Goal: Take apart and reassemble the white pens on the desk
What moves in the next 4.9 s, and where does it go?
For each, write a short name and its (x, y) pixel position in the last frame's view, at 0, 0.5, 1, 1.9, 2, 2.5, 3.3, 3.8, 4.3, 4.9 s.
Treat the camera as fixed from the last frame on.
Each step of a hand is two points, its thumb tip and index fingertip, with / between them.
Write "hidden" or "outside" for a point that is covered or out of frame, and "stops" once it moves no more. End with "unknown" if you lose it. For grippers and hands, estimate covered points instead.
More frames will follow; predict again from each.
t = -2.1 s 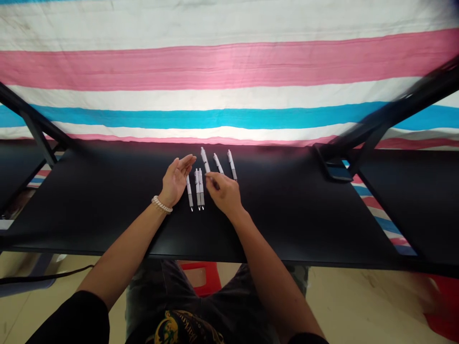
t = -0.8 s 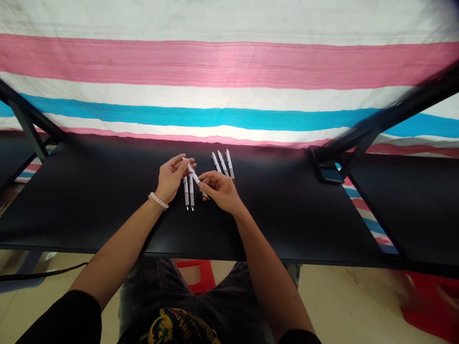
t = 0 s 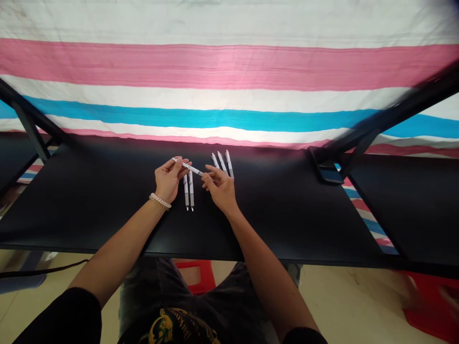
white pen with grey grip: (191, 169) (191, 168) (192, 169) (182, 164) (188, 166) (194, 172) (191, 169) (191, 170) (174, 179) (170, 179)
left hand: (182, 158)/(183, 159) (181, 158)/(182, 159) (182, 158)/(182, 159) (171, 156)/(173, 158) (175, 157)/(176, 159) (184, 159)/(184, 162) (181, 157)/(180, 160) (181, 157)/(181, 159) (167, 152)/(176, 156) (154, 153)/(170, 157)
right hand: (204, 175)/(201, 170) (205, 175)/(202, 172) (206, 175)/(203, 171) (214, 173)/(207, 169) (211, 175)/(204, 171) (207, 179)/(204, 171) stops

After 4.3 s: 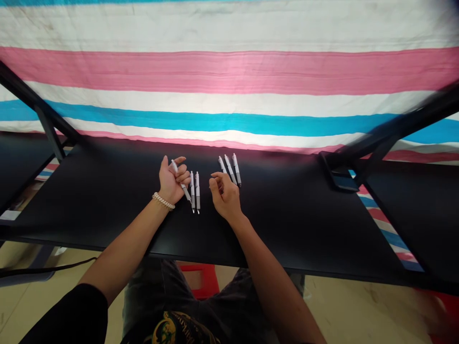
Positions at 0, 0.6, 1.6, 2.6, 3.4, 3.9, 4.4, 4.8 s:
white pen with grey grip: (181, 182) (178, 181) (198, 176) (217, 169) stops
white pen with grey grip: (197, 192) (197, 192) (197, 192) (200, 184) (201, 174) (201, 175) (197, 170) (199, 171)
left hand: (175, 155)/(183, 159) (162, 155)/(177, 160) (180, 157)/(194, 159) (180, 162)/(182, 161) (192, 162)/(194, 162) (191, 161)/(191, 161) (185, 158)/(186, 157) (187, 160)/(188, 160)
right hand: (211, 180)/(211, 175) (212, 182)/(210, 180) (203, 190)/(200, 184) (199, 200)/(201, 200) (209, 180)/(207, 179) (207, 182)/(206, 172) (209, 180)/(209, 171) (211, 178)/(209, 171)

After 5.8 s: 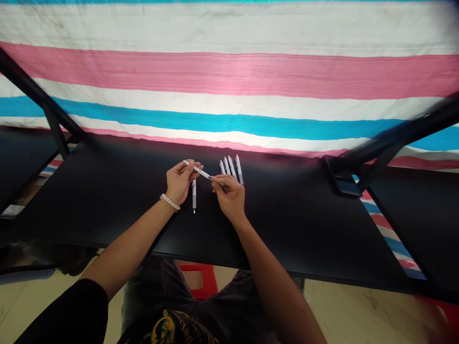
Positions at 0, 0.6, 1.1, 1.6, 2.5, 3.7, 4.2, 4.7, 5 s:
white pen with grey grip: (203, 173) (185, 162) (186, 165) (188, 166) (194, 169) (197, 170) (202, 173) stops
left hand: (194, 161)/(194, 162) (180, 158)/(181, 156) (185, 159)/(191, 158) (186, 160)/(191, 159) (192, 161)/(196, 162) (189, 158)/(191, 161) (193, 161)/(192, 163) stops
right hand: (211, 182)/(210, 179) (220, 179)/(215, 175) (213, 181)/(208, 177) (213, 181)/(209, 174) (209, 189)/(205, 182) (216, 182)/(207, 171) (214, 182)/(214, 173) stops

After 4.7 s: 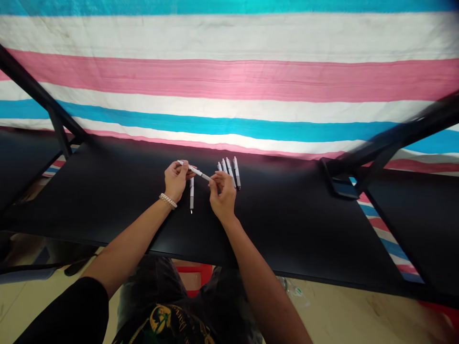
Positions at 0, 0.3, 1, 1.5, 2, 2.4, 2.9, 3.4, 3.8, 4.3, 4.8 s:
white pen with grey grip: (199, 173) (199, 175) (195, 174) (177, 182) (177, 183) (191, 182) (214, 180) (210, 191) stops
white pen with grey grip: (191, 194) (191, 194) (191, 194) (191, 194) (191, 194) (191, 194) (191, 194) (195, 190) (196, 177) (201, 175) (199, 175)
left hand: (188, 160)/(188, 164) (190, 161)/(190, 165) (191, 162)/(191, 165) (169, 157)/(175, 166) (169, 158)/(174, 165) (182, 155)/(196, 166) (200, 178)/(194, 169) (196, 170)/(198, 166) (193, 163)/(188, 156) (198, 167)/(198, 168) (194, 165)/(194, 167)
right hand: (212, 180)/(216, 173) (213, 180)/(215, 174) (210, 182)/(209, 180) (211, 181)/(212, 181) (209, 184)/(209, 183) (197, 195)/(193, 191) (212, 191)/(208, 190) (202, 189)/(203, 187) (207, 183)/(204, 182) (214, 181)/(211, 177) (213, 180)/(213, 176)

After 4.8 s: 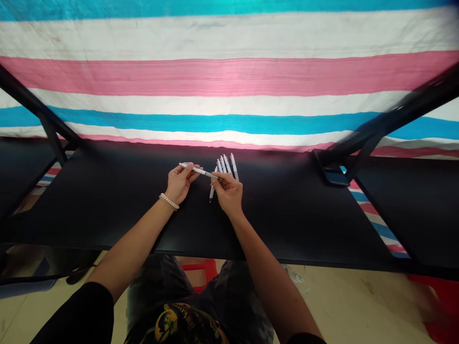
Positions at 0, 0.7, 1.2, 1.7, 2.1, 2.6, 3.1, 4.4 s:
white pen with grey grip: (201, 172) (200, 173) (195, 170) (197, 171) (189, 165) stops
left hand: (193, 163)/(193, 165) (195, 164)/(195, 166) (190, 162)/(190, 164) (193, 163)/(192, 166) (185, 161)/(186, 162) stops

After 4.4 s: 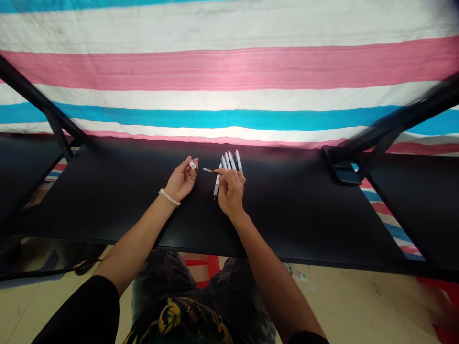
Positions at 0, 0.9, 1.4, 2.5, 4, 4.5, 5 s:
white pen with grey grip: (192, 164) (194, 166) (193, 165) (200, 169) (205, 173) stops
left hand: (189, 158)/(196, 156) (191, 160)/(198, 157) (191, 159)/(199, 157) (196, 158)/(199, 161) (203, 162)/(202, 166) stops
right hand: (223, 176)/(214, 171) (229, 178)/(221, 177) (225, 178)/(218, 177) (222, 178)/(213, 173) (213, 180)/(209, 175) stops

